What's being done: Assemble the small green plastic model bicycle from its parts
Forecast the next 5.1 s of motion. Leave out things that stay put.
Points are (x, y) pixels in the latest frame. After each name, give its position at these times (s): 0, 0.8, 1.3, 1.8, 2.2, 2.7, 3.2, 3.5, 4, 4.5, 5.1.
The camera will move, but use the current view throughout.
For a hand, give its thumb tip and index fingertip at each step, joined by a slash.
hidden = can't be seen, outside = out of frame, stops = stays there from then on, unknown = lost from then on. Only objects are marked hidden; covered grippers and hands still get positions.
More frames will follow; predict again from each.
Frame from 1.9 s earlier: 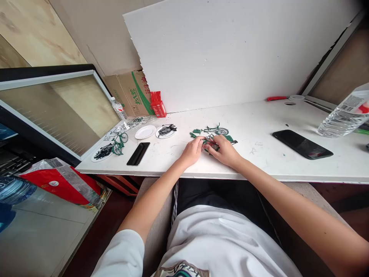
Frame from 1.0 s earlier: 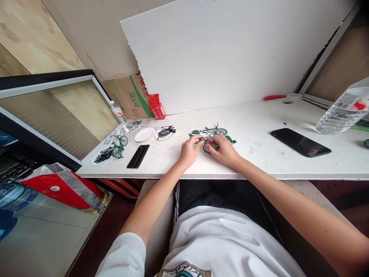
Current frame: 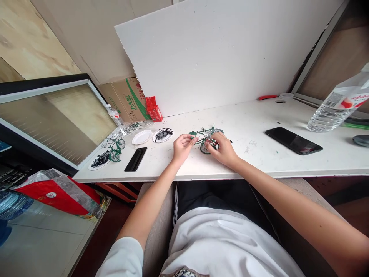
green model bicycle frame: (202, 140) (202, 140) (204, 140) (204, 140) (204, 136) (195, 137) (197, 137) (196, 138) (205, 140) (204, 142) (203, 144)
left hand: (198, 138)/(193, 137) (200, 140)/(195, 139) (204, 144)/(199, 141) (205, 142)/(201, 138) (198, 137)/(194, 133) (192, 133)/(187, 131) (197, 137)/(196, 133) (199, 138)/(197, 134) (208, 143)/(206, 138) stops
right hand: (206, 142)/(211, 145) (205, 142)/(211, 146) (206, 142)/(210, 147) (208, 140)/(212, 146) (220, 131)/(214, 135) (215, 147)/(219, 147) (217, 141)/(218, 146) (220, 126)/(220, 127) (222, 127)/(217, 129) (216, 134)/(214, 133) (217, 135)/(213, 135)

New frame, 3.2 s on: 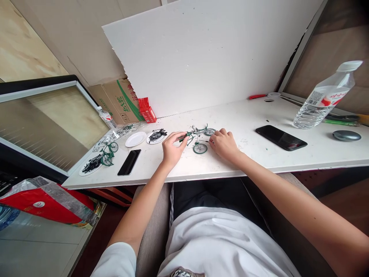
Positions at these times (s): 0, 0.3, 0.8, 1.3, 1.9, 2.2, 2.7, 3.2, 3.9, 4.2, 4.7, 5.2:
green model bicycle frame: (190, 138) (189, 138) (197, 140) (196, 142) (195, 144) (197, 149) (197, 149) (196, 142) stops
left hand: (189, 137)/(188, 133) (191, 138)/(190, 134) (201, 143)/(198, 138) (200, 144)/(201, 139) (200, 144)/(201, 139) (200, 144)/(200, 140) (201, 145)/(199, 138) (199, 143)/(195, 137) (194, 142)/(194, 137) (194, 144)/(195, 138) (198, 146)/(197, 140) (197, 142)/(195, 138)
right hand: (210, 141)/(211, 145) (212, 126)/(212, 127) (212, 126)/(208, 129) (207, 133)/(205, 133) (208, 135)/(204, 134) (207, 132)/(205, 134) (206, 132)/(208, 133) (206, 136)/(210, 135) (203, 137)/(205, 137) (204, 138)/(204, 137) (203, 134)/(212, 143) (203, 139)/(203, 141)

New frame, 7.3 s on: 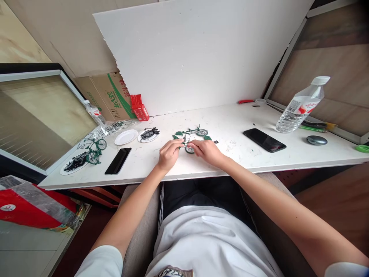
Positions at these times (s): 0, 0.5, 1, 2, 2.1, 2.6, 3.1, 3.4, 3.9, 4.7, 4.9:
left hand: (177, 145)/(185, 146) (177, 145)/(184, 145) (175, 145)/(184, 146) (176, 146)/(185, 149) (176, 147)/(186, 149) (177, 146)/(185, 148) (179, 148)/(188, 150) stops

